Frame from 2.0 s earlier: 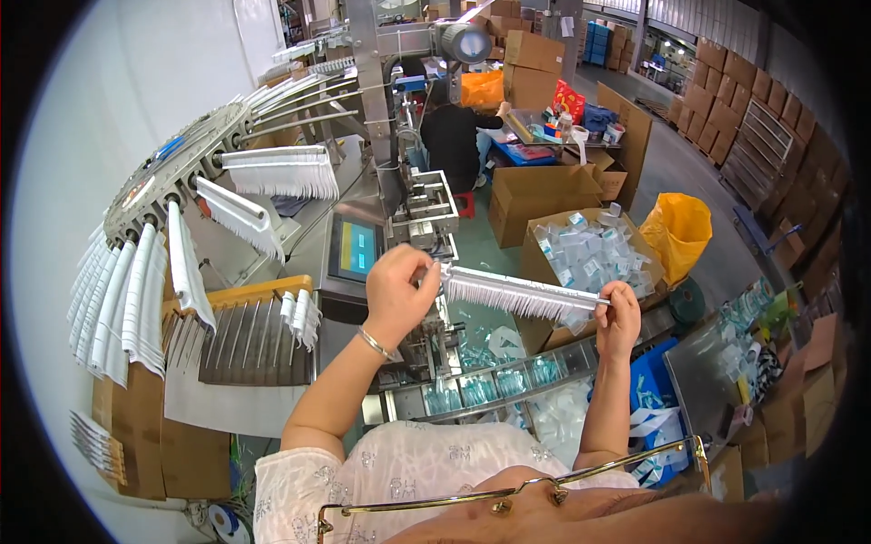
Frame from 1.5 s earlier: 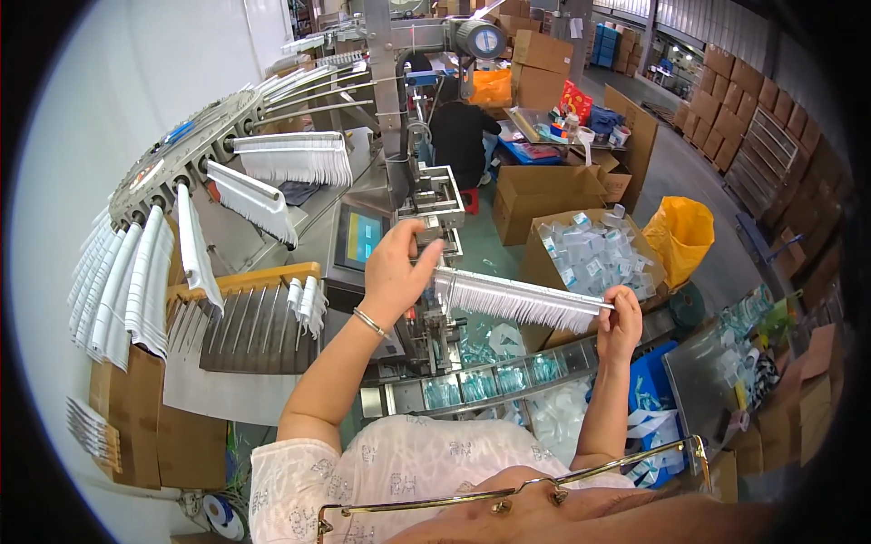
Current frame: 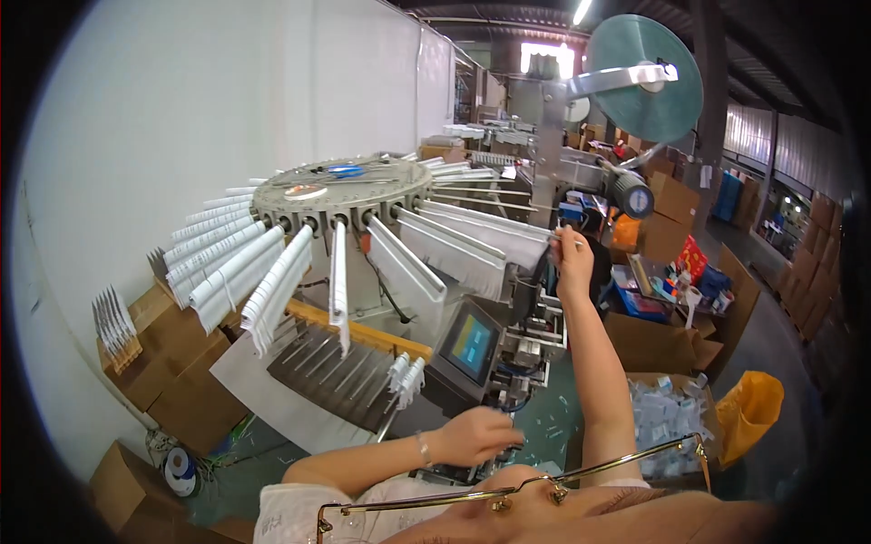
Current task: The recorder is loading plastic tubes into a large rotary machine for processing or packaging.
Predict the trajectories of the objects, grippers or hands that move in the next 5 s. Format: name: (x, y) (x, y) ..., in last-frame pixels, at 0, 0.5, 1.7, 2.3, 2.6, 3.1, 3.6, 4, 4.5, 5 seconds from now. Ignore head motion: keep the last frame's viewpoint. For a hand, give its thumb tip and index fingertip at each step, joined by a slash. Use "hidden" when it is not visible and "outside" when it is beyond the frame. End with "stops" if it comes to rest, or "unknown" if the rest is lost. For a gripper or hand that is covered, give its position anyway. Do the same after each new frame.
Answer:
metal rod carrying white folded sleeves: (495, 223) (490, 225) (508, 225) (634, 305) (523, 424) (368, 474) (340, 455) (357, 432) (365, 446) (382, 496)
left hand: (504, 443)/(521, 435) (404, 452)/(415, 445) (393, 454)/(404, 448) (373, 434)/(380, 429) (377, 386)/(386, 371) (416, 382)/(418, 378) (427, 380)/(421, 378) (393, 413)/(403, 410) (430, 377)/(440, 378) (360, 484)/(368, 478)
right hand: (568, 226)/(556, 232) (583, 229)/(562, 243) (597, 234)/(577, 246) (702, 329)/(687, 338) (608, 467)/(592, 470) outside/(349, 540) (320, 518)/(323, 508) (340, 488)/(342, 481) (348, 507)/(348, 501) outside

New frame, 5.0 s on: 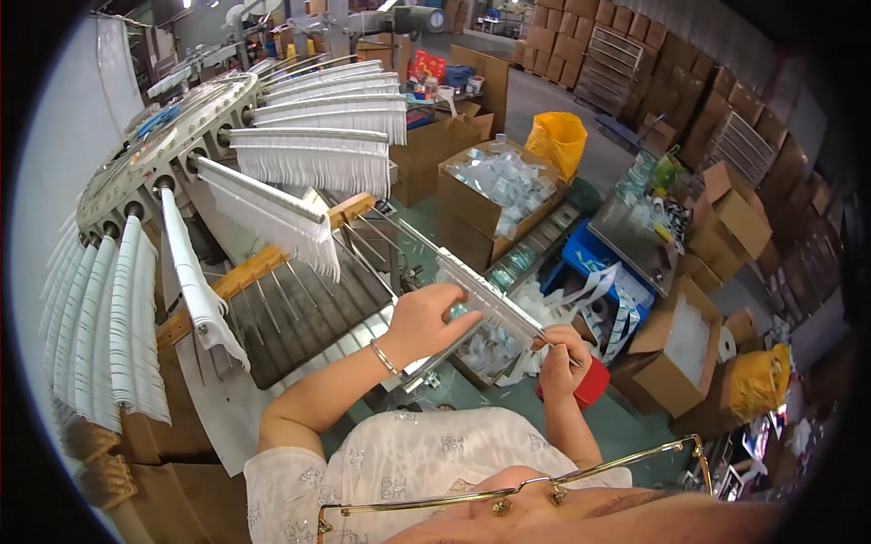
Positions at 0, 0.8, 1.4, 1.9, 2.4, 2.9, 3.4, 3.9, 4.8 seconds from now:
metal rod carrying white folded sleeves: (487, 291) (451, 377) (444, 382) (455, 375) (472, 380) (464, 390) (334, 365) (301, 327) (306, 331)
wooden rack with metal pins: (267, 260) (267, 260) (267, 260) (267, 260) (267, 260) (267, 260) (267, 260) (267, 260) (196, 432)
left hand: (464, 311)/(459, 303) (459, 325)/(460, 304) (429, 369)/(432, 356) (436, 369)/(438, 346) (447, 368)/(454, 352) (362, 356)/(375, 335) (273, 397)/(273, 392) (257, 357)/(252, 347) (210, 508)/(204, 502)
right hand: (557, 343)/(545, 338) (535, 399)/(517, 396) (537, 402)/(519, 398) (548, 397)/(531, 394) (561, 399)/(543, 396) (561, 392)/(541, 392) (414, 336)/(410, 328) (358, 288)/(359, 276) (258, 392)/(239, 365)

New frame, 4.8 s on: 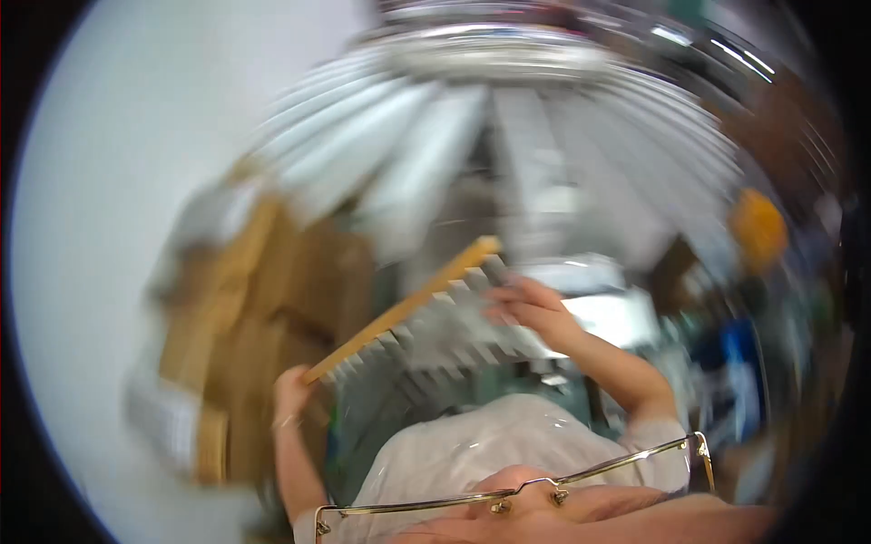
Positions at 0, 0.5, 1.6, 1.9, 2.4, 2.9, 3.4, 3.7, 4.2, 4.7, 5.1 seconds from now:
wooden rack with metal pins: (401, 310) (194, 370) (192, 329) stops
wooden pin rack with white sleeves: hidden (187, 400) (180, 405) (191, 398) (245, 410) (409, 312) (525, 225) (519, 203) (509, 198) (513, 201) (496, 206)
left hand: (314, 382)/(311, 373) (269, 388)/(267, 383) (250, 428)/(247, 423) (242, 418)/(253, 409) (298, 501)/(310, 508) (271, 357)/(276, 355) (377, 236)/(380, 228) (365, 229)/(366, 225) (363, 223)/(364, 220) (363, 219)/(364, 217) (409, 254)/(408, 249)
right hand: (515, 302)/(499, 272) (268, 325)/(262, 324) (217, 425)/(215, 420) (245, 415)/(240, 412) (218, 356)/(203, 334) (538, 320)/(563, 326) (661, 248)/(674, 260) (663, 235)/(677, 246) (648, 237)/(663, 247) (649, 237)/(662, 247) (656, 265)/(662, 262)

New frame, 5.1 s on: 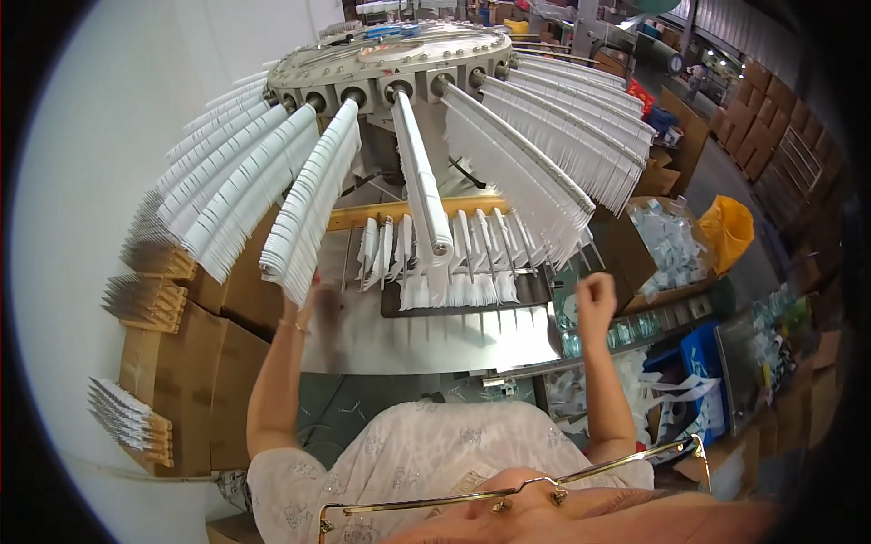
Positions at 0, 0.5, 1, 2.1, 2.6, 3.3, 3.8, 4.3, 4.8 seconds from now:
metal rod carrying white folded sleeves: (460, 288) (457, 313) (389, 362) (358, 317) (340, 312) (440, 389) (448, 394) (460, 423) (580, 424)
left hand: (313, 261)/(315, 255) (373, 305)/(371, 303) (350, 320)/(366, 317) (376, 267)/(382, 233) (382, 239)/(395, 228) (372, 304)/(385, 296) (376, 292)/(389, 277) (424, 338)/(440, 334) (522, 353)/(538, 347)
right hand: (579, 281)/(586, 277) (532, 320)/(538, 316) (487, 440)/(473, 434) (394, 421)/(391, 409) (374, 415)/(374, 396) (487, 499)/(485, 488) (498, 506)/(496, 496) (537, 511)/(535, 505) (660, 479)/(641, 474)

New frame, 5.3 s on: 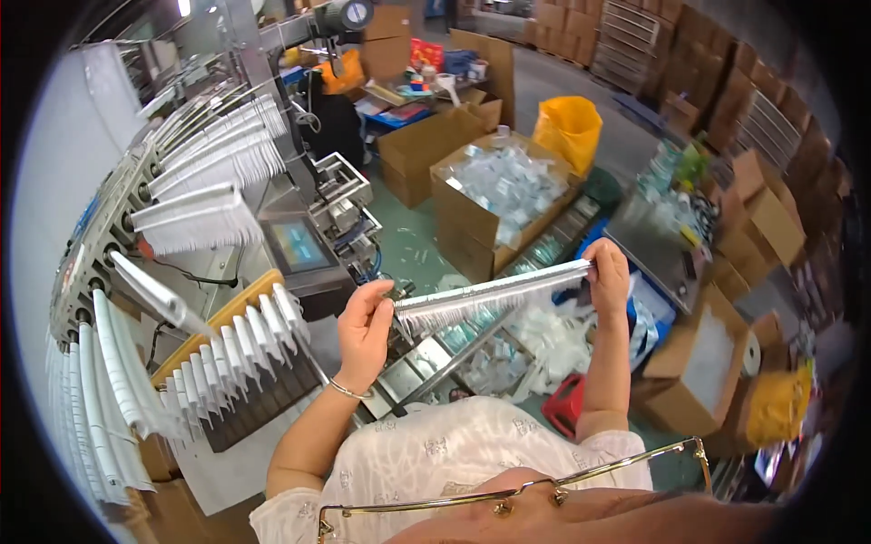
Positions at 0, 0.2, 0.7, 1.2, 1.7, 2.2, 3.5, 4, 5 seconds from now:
metal rod carrying white folded sleeves: (493, 287) (479, 235) (445, 190) (427, 179) (390, 147) (315, 79) (221, 121) (232, 116) (414, 305)
left hand: (391, 302)/(393, 285) (388, 252)/(388, 237) (358, 214)/(353, 199) (352, 201)/(349, 190) (320, 168)/(316, 162) (250, 109)/(247, 88) (325, 412)/(325, 412) (318, 427)/(323, 425) (276, 451)/(278, 444)
right hand: (595, 242)/(583, 260) (570, 195)/(560, 215) (520, 150)/(515, 167) (498, 137)/(492, 154) (460, 118)/(451, 128) (381, 57)/(373, 62) (284, 70)/(280, 88) (298, 65)/(292, 83) (529, 319)/(513, 321)

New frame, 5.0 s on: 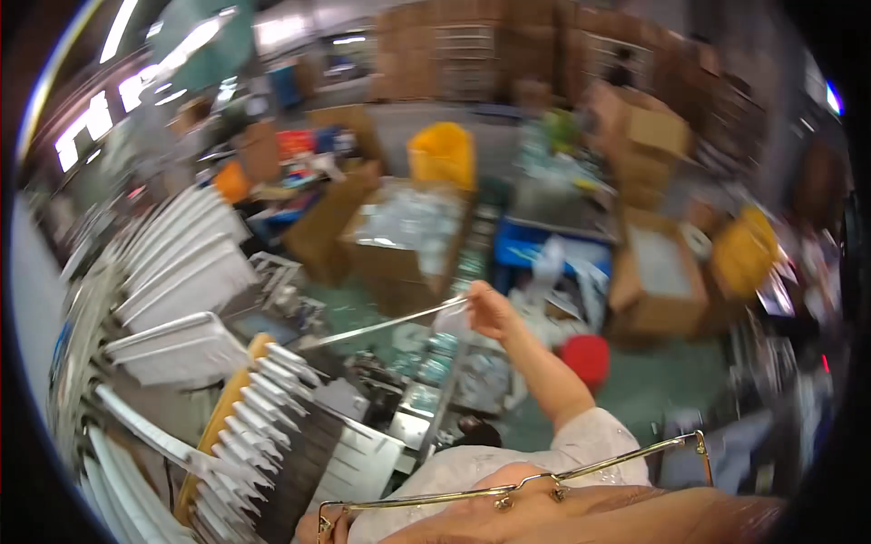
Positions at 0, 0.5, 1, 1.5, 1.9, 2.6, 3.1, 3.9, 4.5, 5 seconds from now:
metal rod carrying white folded sleeves: (388, 322) (335, 509) outside outside outside outside outside (414, 535) (480, 448) (476, 326)
left hand: (338, 520)/(336, 514) (254, 528)/(259, 527) (223, 493)/(219, 488) outside/(274, 542) (215, 494)/(224, 496) (224, 486)/(233, 489) (264, 496)/(251, 484) (302, 518)/(294, 494) (365, 446)/(368, 431) (393, 352)/(394, 339)
right hand: (482, 285)/(471, 294) (466, 523)/(451, 523) outside outside outside outside outside (572, 524)/(547, 525) (610, 405)/(584, 417) (558, 269)/(545, 287)

